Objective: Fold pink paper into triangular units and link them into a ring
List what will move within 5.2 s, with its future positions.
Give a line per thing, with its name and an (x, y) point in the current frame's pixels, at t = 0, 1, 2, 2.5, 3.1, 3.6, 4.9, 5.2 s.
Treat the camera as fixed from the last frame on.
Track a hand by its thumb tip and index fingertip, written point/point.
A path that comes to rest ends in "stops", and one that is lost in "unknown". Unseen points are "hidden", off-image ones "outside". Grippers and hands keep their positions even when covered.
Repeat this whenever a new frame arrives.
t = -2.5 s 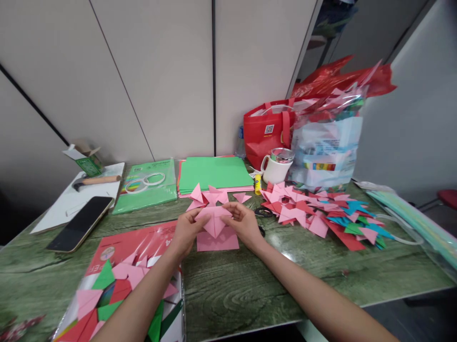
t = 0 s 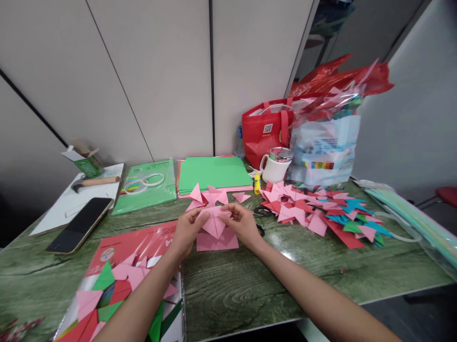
folded pink paper unit: (214, 221) (212, 213) (210, 211) (211, 211) (213, 220) stops
left hand: (211, 214)/(214, 209) (215, 216)/(204, 199) (213, 217)/(210, 207) (212, 217)/(208, 208) (215, 226)/(212, 210) (217, 225)/(213, 202) (213, 217)/(214, 213) (218, 223)/(218, 215)

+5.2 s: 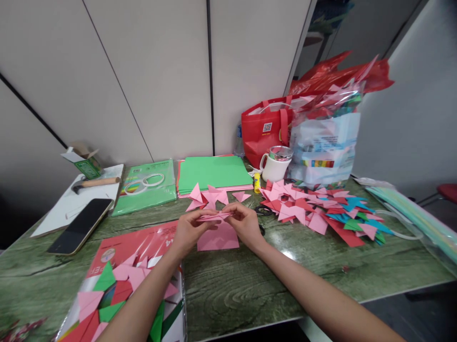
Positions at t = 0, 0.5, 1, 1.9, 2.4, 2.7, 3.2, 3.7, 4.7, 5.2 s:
folded pink paper unit: (214, 218) (214, 217) (213, 215) (215, 217) (214, 217) (215, 217) (214, 218) (213, 221) (219, 224) (233, 204)
left hand: (218, 223)/(218, 215) (213, 219)/(211, 216) (214, 222)/(212, 216) (212, 220)/(215, 217) (212, 218)/(215, 218) (213, 218)/(214, 219) (211, 217)/(213, 218) (214, 219)/(211, 210) (225, 231)/(219, 233) (221, 235)/(213, 209)
right hand: (226, 216)/(223, 215) (224, 213)/(219, 202) (219, 221)/(216, 215) (218, 220)/(217, 214) (219, 219)/(216, 216) (217, 219)/(219, 214) (218, 218)/(220, 217) (217, 219)/(217, 216) (216, 224)/(217, 224) (228, 205)/(230, 208)

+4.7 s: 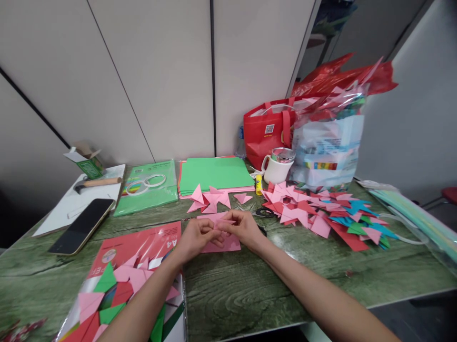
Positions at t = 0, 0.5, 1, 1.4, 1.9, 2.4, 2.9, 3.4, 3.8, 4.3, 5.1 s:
folded pink paper unit: (221, 226) (235, 206) (222, 201) (222, 201) hidden hidden hidden hidden hidden hidden hidden
pink paper square: (223, 239) (223, 239) (221, 232) (220, 230) (220, 219) (213, 211) (219, 210) (218, 217) (218, 220) (219, 223) (218, 224)
left hand: (227, 233)/(221, 235) (223, 237)/(215, 211) (221, 249)/(218, 216) (213, 219)/(208, 206) (214, 218)/(214, 211) (209, 214)/(209, 206) (216, 221)/(216, 205) (216, 220)/(214, 206) (217, 223)/(213, 209) stops
right hand: (218, 226)/(219, 225) (230, 206)/(232, 209) (227, 224)/(224, 213) (228, 215)/(226, 216) (236, 204)/(235, 198) (220, 228)/(217, 216) (228, 211)/(230, 207) (225, 215)/(227, 203) (224, 217)/(226, 207) (224, 216)/(227, 214) (223, 216)/(223, 215)

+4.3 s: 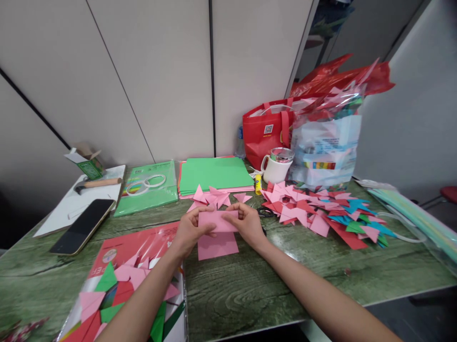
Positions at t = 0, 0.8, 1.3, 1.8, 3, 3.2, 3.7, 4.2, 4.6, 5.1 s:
left hand: (217, 226)/(213, 211) (217, 222)/(214, 212) (217, 223)/(214, 213) (214, 218)/(214, 208) (215, 221)/(218, 216) (216, 221)/(217, 214) (221, 228)/(217, 220) (219, 223)/(217, 217) (218, 222)/(216, 221) (219, 221)/(217, 208)

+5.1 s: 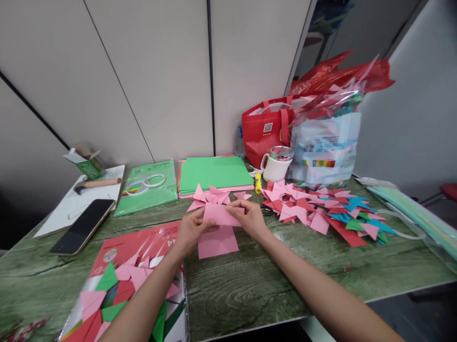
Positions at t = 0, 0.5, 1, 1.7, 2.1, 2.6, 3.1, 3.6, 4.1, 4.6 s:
left hand: (219, 220)/(216, 207) (218, 223)/(224, 216) (212, 219)/(217, 209) (210, 216)/(211, 206) (209, 215)/(209, 204) (214, 219)/(218, 209) (208, 215)/(210, 205) (209, 217)/(211, 205) (218, 225)/(199, 196) (211, 220)/(199, 196)
right hand: (228, 208)/(227, 209) (224, 213)/(224, 213) (221, 224)/(223, 211) (223, 219)/(225, 212) (224, 217)/(229, 213) (220, 225)/(225, 208) (225, 215)/(229, 203) (236, 200)/(238, 197) (223, 215)/(223, 209) (227, 211)/(225, 204)

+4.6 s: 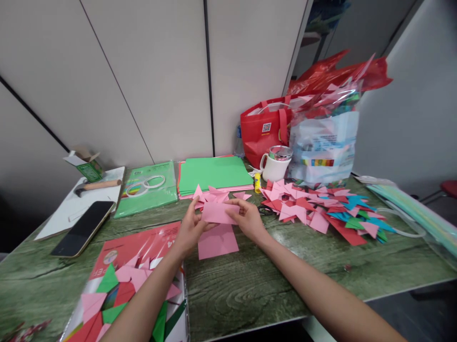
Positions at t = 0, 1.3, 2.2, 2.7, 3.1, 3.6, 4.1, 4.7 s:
pink paper square: (219, 214) (212, 208) (210, 216) (211, 217) (211, 219) (216, 213) (217, 216) (217, 220)
left hand: (211, 220)/(199, 197) (214, 215)/(204, 195) (208, 214)/(207, 208) (207, 211)/(207, 210) (209, 214)/(209, 209) (207, 209)/(214, 209) (217, 223)/(213, 204) (215, 222)/(213, 211)
right hand: (227, 211)/(225, 205) (219, 218)/(220, 206) (230, 217)/(215, 218) (230, 214)/(216, 213) (220, 231)/(214, 221) (221, 216)/(224, 220) (222, 218)/(223, 205) (221, 219)/(222, 212)

